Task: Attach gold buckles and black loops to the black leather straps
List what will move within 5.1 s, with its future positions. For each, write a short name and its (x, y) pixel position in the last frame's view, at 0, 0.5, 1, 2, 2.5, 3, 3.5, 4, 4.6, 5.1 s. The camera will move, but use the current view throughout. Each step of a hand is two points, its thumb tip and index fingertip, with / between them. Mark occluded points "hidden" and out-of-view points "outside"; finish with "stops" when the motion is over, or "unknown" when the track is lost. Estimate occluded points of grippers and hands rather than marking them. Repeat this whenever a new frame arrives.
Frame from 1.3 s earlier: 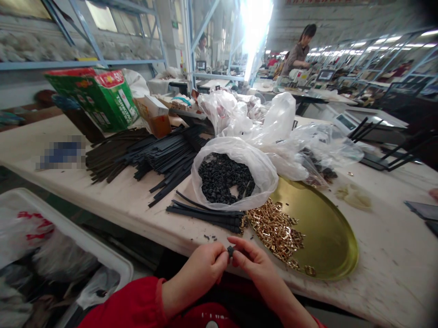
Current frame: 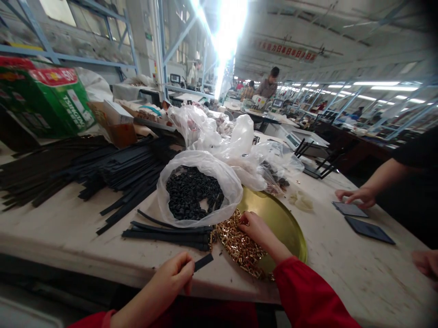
black leather strap: (202, 262) (205, 251) (195, 249) (193, 276) (206, 276) (202, 277) (197, 276) (198, 286) (185, 240) (176, 234)
gold buckle: hidden (231, 225) (205, 255) (195, 272) (192, 280) (190, 282) (187, 282) (186, 286) hidden hidden
left hand: (196, 262)/(192, 274) (199, 258)/(201, 262) (201, 256)/(200, 264) (193, 280)/(195, 296) (194, 289)/(188, 294) (195, 291)/(184, 295) (192, 287)/(182, 297) (189, 291)/(177, 298) (184, 243)/(183, 250) (178, 236)/(174, 244)
right hand: (241, 226)/(241, 224) (234, 231)/(230, 224) (201, 269)/(200, 250) (201, 272)/(200, 265) (200, 276)/(192, 282) (200, 275)/(193, 289) (191, 284)/(189, 285) (191, 291)/(193, 295) (211, 201)/(207, 202) (203, 202)/(202, 201)

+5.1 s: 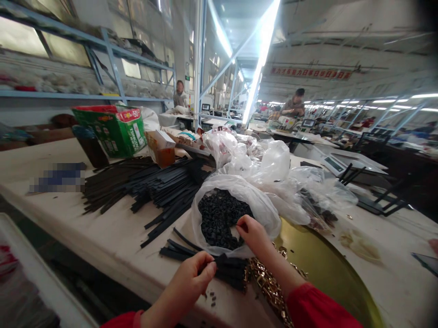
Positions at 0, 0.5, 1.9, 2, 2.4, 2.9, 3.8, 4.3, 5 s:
black leather strap: (216, 261) (215, 257) (232, 309) (232, 318) (220, 310) (230, 320) (228, 318) outside outside
gold buckle: hidden hidden hidden hidden hidden hidden (218, 314) (223, 326) (238, 323)
small black loop: hidden (227, 255) hidden hidden (230, 308) (238, 319) (229, 321) outside outside
left hand: (218, 265)/(213, 273) (214, 262)/(214, 270) (219, 326)/outside (219, 326)/outside (224, 311)/(231, 323) (229, 327)/outside (218, 321)/(221, 310) outside/(214, 326) outside
right hand: (238, 227)/(236, 226) (223, 260)/(230, 259) (235, 288)/(222, 303) unknown

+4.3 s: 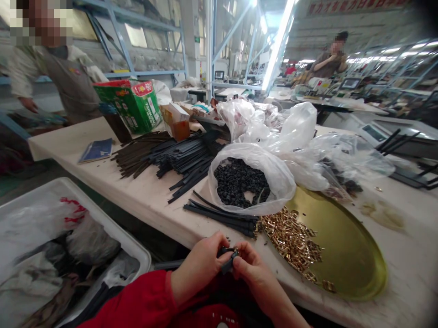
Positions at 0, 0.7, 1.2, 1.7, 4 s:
black leather strap: (226, 259) (224, 255) (230, 269) (238, 301) (228, 278)
gold buckle: (235, 251) (246, 250) (244, 266) hidden hidden
small black loop: (228, 264) (233, 254) (231, 270) (226, 287) hidden
left hand: (231, 253)/(228, 252) (230, 264)/(236, 257) (235, 279)/(235, 266) (227, 297)/(237, 281) (227, 270)/(224, 272)
right hand: (234, 258)/(235, 253) (238, 247)/(243, 248) (232, 265)/(235, 268) (229, 285)/(233, 283) (232, 279)/(231, 260)

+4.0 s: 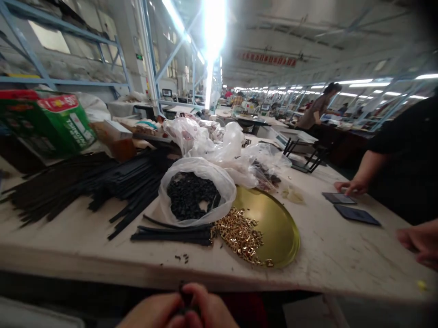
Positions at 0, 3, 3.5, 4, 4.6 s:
plastic bag of black loops: (196, 191) (183, 194) (182, 191) (194, 192) (197, 191)
right hand: (189, 304)/(187, 283) (210, 183)/(213, 180) (211, 170)/(206, 171) (219, 184)/(221, 176) (196, 220)/(197, 221)

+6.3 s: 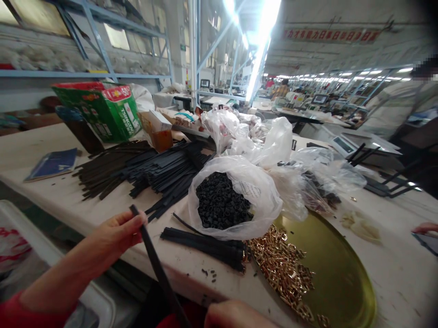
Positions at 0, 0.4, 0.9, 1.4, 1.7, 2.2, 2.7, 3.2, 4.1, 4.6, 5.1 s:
black leather strap: (161, 273) (185, 262) (170, 243) (210, 248) (214, 251) (202, 287) (203, 287) (207, 287) (224, 268) (229, 276) (230, 285)
small black loop: hidden hidden hidden (226, 238) (226, 248) (229, 251) (228, 255) (227, 261) (229, 263) (232, 274) hidden
left hand: (149, 220)/(144, 227) (206, 238)/(210, 231) (197, 222)/(201, 219) (217, 247)/(218, 257) (216, 254)/(218, 267) (226, 260)/(228, 272) (226, 263)/(228, 276) (226, 268)/(229, 279) (223, 274)/(222, 288) (229, 281)/(230, 296) (232, 293)/(230, 310)
right hand: outside/(210, 327) (231, 209)/(225, 209) (237, 212)/(232, 210) (230, 233)/(227, 237) (230, 247)/(230, 248) (233, 249)/(228, 237) (230, 258)/(229, 246) (232, 251)/(231, 250) (234, 265)/(230, 256) (232, 276)/(229, 270) (235, 284)/(235, 279)

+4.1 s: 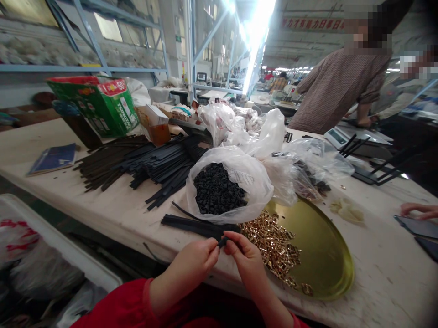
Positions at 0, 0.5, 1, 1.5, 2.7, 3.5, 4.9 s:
black leather strap: (219, 245) (224, 251) (224, 258) (233, 258) (230, 242) (230, 260) (232, 260)
gold buckle: hidden hidden hidden hidden (238, 247) (236, 253) (224, 264)
small black loop: (224, 241) (226, 249) hidden hidden hidden hidden hidden
left hand: (218, 249)/(217, 261) (223, 254)/(224, 267) (226, 264)/(224, 278) (224, 267)/(222, 278) (233, 249)/(233, 255) (231, 262)/(230, 278) (226, 267)/(222, 280)
right hand: (228, 242)/(225, 235) (225, 251)/(223, 247) (228, 256)/(228, 254) (231, 261)/(229, 256) (239, 255)/(239, 259) (239, 253)/(236, 252) (229, 265)/(225, 267)

